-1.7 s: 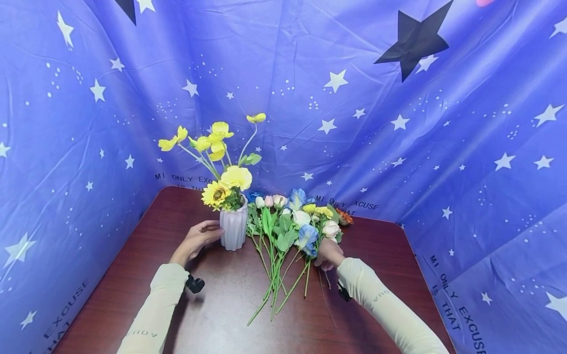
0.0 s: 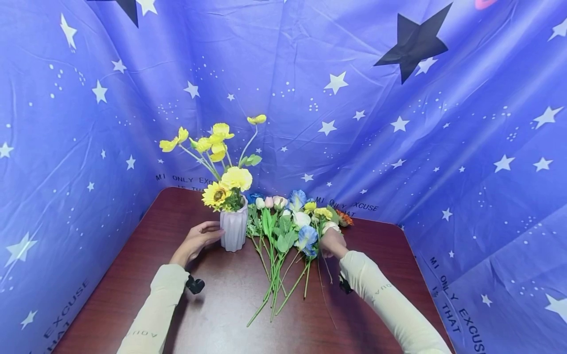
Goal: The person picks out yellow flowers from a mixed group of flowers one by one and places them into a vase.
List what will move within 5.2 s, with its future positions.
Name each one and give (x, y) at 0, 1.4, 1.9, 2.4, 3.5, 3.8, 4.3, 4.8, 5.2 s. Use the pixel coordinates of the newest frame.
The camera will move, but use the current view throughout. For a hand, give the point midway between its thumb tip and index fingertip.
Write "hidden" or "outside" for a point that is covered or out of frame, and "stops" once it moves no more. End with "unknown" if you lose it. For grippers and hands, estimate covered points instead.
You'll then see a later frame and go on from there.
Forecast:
yellow poppy with pale stem: (310, 206) (312, 189) (304, 175) (315, 140) (321, 135) (316, 136) (306, 139) (294, 136) (284, 139)
right hand: (331, 248) (336, 234) (323, 223) (306, 195) (284, 178) (279, 179) (274, 181) (267, 183) (262, 186)

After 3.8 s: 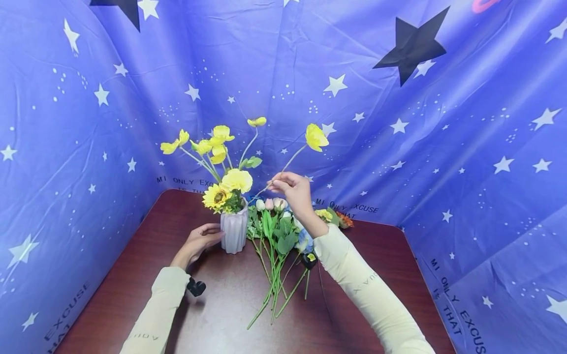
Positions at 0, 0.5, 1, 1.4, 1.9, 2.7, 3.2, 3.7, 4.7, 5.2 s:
yellow poppy with pale stem: (315, 138) (306, 141) (294, 138) (284, 141) (274, 150) (258, 158) (254, 156) (253, 165) (257, 166) (257, 166)
right hand: (279, 180) (274, 183) (268, 184) (262, 188) (256, 196) (250, 203) (247, 203) (249, 203) (268, 202) (289, 206)

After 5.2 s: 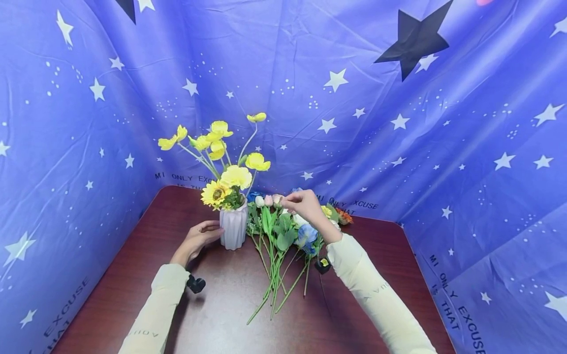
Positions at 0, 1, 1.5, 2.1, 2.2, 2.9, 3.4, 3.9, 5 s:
right hand: (289, 203) (325, 224) (329, 241) (328, 254) (328, 256) (327, 261) (325, 265) (328, 265) (333, 255)

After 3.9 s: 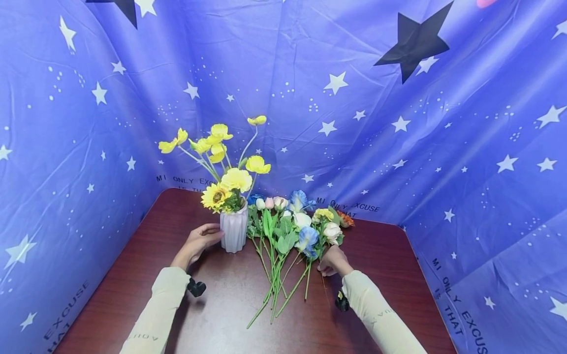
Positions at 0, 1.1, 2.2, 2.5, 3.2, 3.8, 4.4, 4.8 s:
yellow carnation with leafy stem: (323, 214) (324, 210) (320, 181) (309, 177) (294, 172) (318, 129) (337, 95) (353, 101)
right hand: (329, 268) (334, 258) (328, 239) (323, 238) (318, 234) (324, 205) (315, 179) (303, 168)

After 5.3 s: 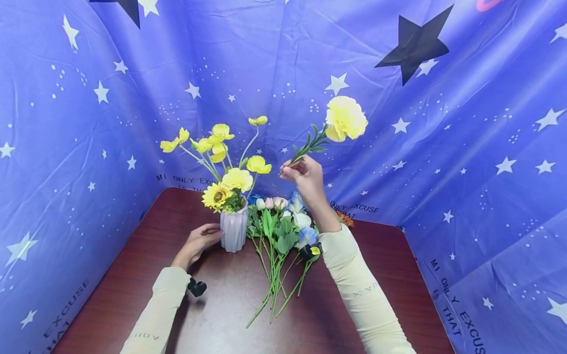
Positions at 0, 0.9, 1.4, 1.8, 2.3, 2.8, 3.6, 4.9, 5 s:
yellow carnation with leafy stem: (345, 119) (309, 136) (288, 145) (280, 143) (265, 162) (286, 166) (301, 153) (282, 152) (282, 151)
right hand: (291, 166) (272, 179) (263, 188) (259, 190) (252, 201) (251, 197) (256, 191) (254, 199) (255, 198)

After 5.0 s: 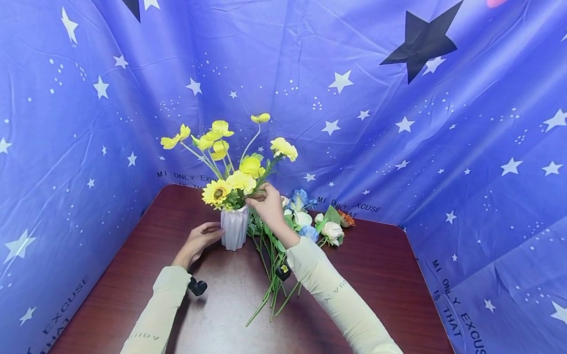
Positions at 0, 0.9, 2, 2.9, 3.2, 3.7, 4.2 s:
yellow carnation with leafy stem: (283, 149) (280, 154) (276, 157) (287, 164) stops
left hand: (229, 229) (229, 228) (229, 228) (229, 229) (228, 228) (225, 222) (200, 208)
right hand: (256, 197) (255, 202) (254, 204) (257, 202) (259, 202) (271, 202) (310, 199)

